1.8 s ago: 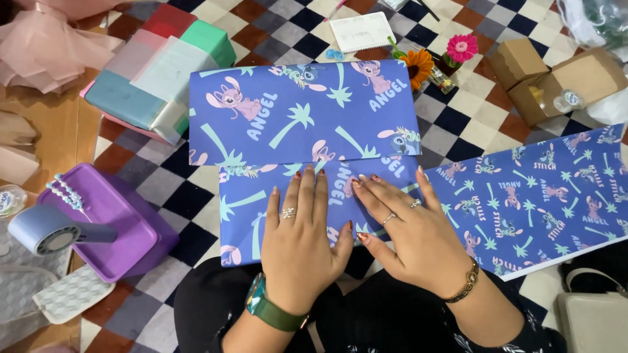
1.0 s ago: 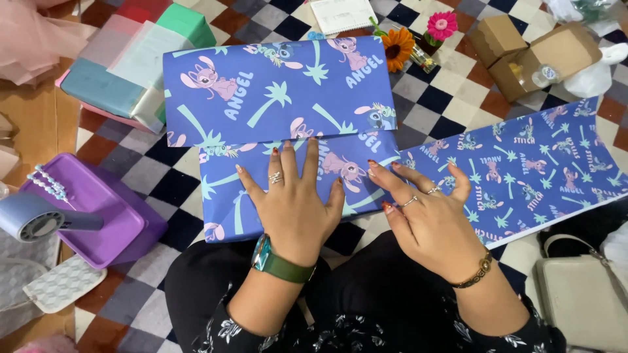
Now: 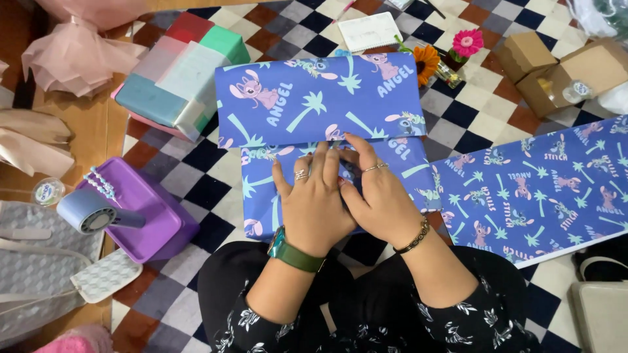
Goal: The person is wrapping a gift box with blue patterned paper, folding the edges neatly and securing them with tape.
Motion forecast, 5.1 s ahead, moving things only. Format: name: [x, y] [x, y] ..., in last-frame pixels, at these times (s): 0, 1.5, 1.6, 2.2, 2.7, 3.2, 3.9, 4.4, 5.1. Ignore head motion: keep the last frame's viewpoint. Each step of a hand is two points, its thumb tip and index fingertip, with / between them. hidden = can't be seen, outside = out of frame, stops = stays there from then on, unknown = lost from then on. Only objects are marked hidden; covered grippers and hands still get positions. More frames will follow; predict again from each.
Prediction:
pink tape dispenser: hidden hidden hidden [414, 172] [415, 156] [418, 168] stops
left hand: [343, 187]/[336, 151] [359, 257]/[301, 223] [386, 256]/[351, 210] [460, 229]/[438, 179] [451, 207]/[421, 159] [434, 213]/[435, 206] [418, 197]/[427, 183] [424, 193]/[428, 187] [425, 194]/[429, 191]
right hand: [344, 185]/[346, 135] [344, 189]/[343, 160] [352, 204]/[342, 180] [417, 191]/[417, 184] [407, 174]/[427, 156] [419, 185]/[423, 193] [431, 195]/[431, 198] [433, 203]/[432, 203] [428, 199]/[429, 203]

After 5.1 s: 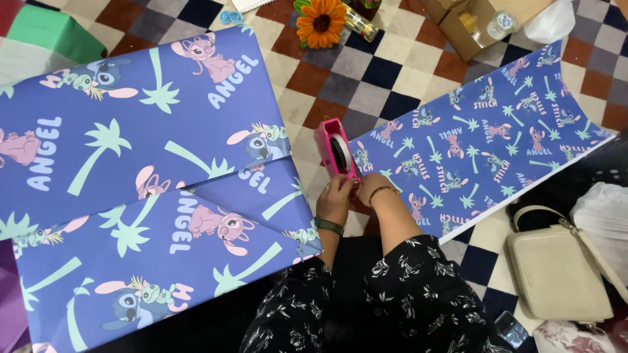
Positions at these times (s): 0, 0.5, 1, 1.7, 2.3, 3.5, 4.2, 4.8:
pink tape dispenser: [337, 151] [337, 150] [337, 155] [338, 152] [339, 151] [340, 149] [340, 149] [333, 165]
piece of clear tape: hidden hidden hidden hidden hidden [357, 178] [362, 181] [335, 300]
left hand: [350, 187]/[354, 182] [348, 191]/[354, 184] [352, 190]/[355, 187] [351, 191]/[356, 185] [353, 186]/[354, 185] [353, 183]/[357, 178] [356, 178]/[353, 179] outside/[325, 311]
right hand: [358, 187]/[362, 189] [366, 198]/[370, 197] [359, 193]/[360, 201] [365, 198]/[367, 195] [354, 201]/[373, 205] [358, 190]/[356, 189] [364, 187]/[366, 189] [356, 298]/[343, 287]

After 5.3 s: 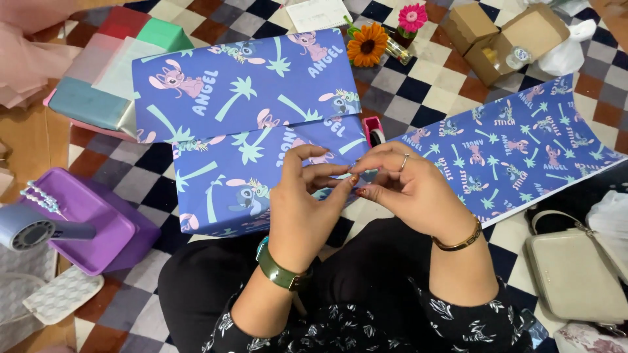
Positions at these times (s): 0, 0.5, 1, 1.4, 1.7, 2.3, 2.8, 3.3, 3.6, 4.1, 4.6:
piece of clear tape: [351, 179] [358, 149] [366, 151] [360, 157] [355, 160] [354, 160] [352, 160] [352, 161] [354, 157] [341, 157] [336, 157]
left hand: [351, 182]/[323, 156] [346, 151]/[331, 126] [356, 146]/[331, 126] [351, 152]/[328, 134] [348, 159]/[324, 145] [346, 160]/[323, 148] [345, 161]/[325, 149] [348, 161]/[326, 148] [344, 161]/[317, 144] [321, 155]/[315, 140] [320, 155]/[315, 141]
right hand: [360, 189]/[354, 169] [363, 164]/[362, 149] [370, 163]/[366, 157] [367, 162]/[365, 164] [363, 164]/[364, 169] [364, 167]/[365, 168] [360, 166]/[365, 172] [361, 169]/[375, 175] [367, 156]/[378, 129] [356, 162]/[368, 135] [351, 164]/[368, 134]

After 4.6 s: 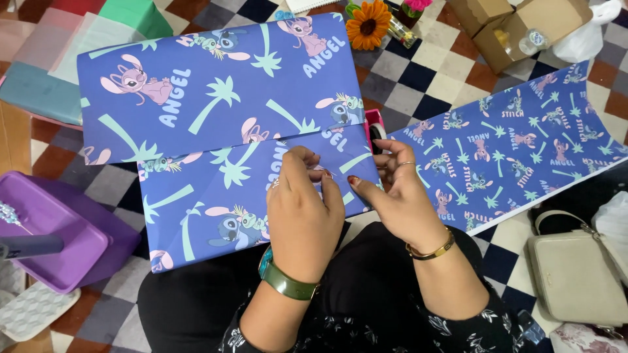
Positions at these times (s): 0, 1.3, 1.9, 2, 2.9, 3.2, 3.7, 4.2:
left hand: [320, 178]/[314, 161] [336, 193]/[329, 170] [336, 193]/[337, 174] [341, 196]/[343, 174] [335, 205]/[351, 182] [346, 203]/[345, 177] [349, 205]/[342, 177] [352, 208]/[339, 176]
right hand: [355, 182]/[375, 146] [365, 205]/[350, 179] [394, 216]/[368, 196] [403, 216]/[379, 198] [385, 213]/[365, 193] [392, 225]/[369, 195] [389, 221]/[370, 197] [386, 222]/[360, 192]

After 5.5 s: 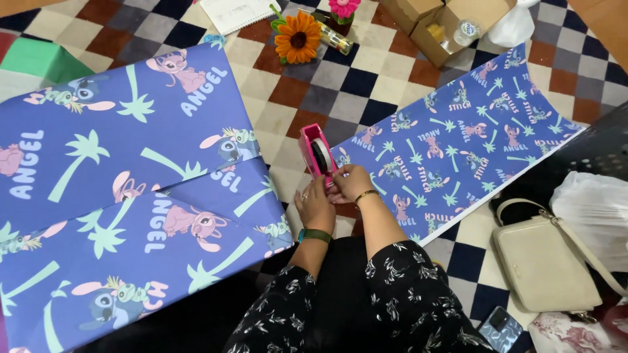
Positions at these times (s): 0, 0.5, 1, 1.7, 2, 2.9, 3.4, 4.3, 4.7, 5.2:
pink tape dispenser: [318, 154] [314, 151] [311, 153] [314, 153] [314, 153] [316, 150] [312, 153] [268, 205] stops
piece of clear tape: hidden hidden [329, 185] [332, 183] [333, 183] [337, 182] [332, 192] [322, 307] [221, 289] [222, 298]
left hand: [329, 199]/[322, 178] [320, 190]/[320, 171] [317, 191]/[323, 173] [322, 189]/[329, 178] [322, 191]/[328, 179] [329, 187]/[334, 179] [324, 192]/[321, 171] [302, 336]/[307, 331] [209, 311]/[223, 290] [204, 327]/[209, 302]
right hand: [331, 177]/[329, 179] [331, 185]/[330, 187] [334, 195]/[334, 198] [335, 190]/[338, 193] [335, 191]/[340, 191] [338, 189]/[340, 199] [336, 199]/[337, 200] [335, 301]/[311, 288] [303, 283]/[285, 271] [244, 303]/[240, 294]

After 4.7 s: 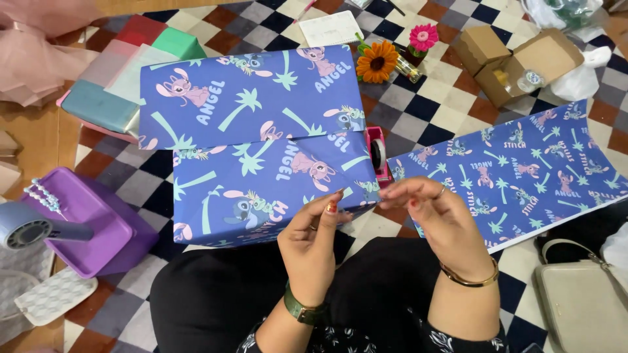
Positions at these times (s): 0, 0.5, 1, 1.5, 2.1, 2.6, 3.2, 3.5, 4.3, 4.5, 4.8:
piece of clear tape: [341, 196] [343, 201] [329, 136] [329, 139] [308, 152] [310, 161] [311, 164] [311, 168] [313, 161] [319, 161] [315, 164]
left hand: [333, 208]/[340, 200] [338, 209]/[342, 195] [316, 186]/[314, 159] [314, 181]/[287, 144] [320, 190]/[293, 155] stops
right hand: [405, 201]/[385, 199] [350, 216]/[349, 208] [335, 145]/[329, 135] [334, 144]/[331, 138] [313, 152]/[312, 153] [318, 163]/[311, 156] [318, 165]/[313, 161] [317, 170]/[315, 162] [319, 162]/[314, 158] [323, 159]/[322, 158] [319, 164]/[316, 162]

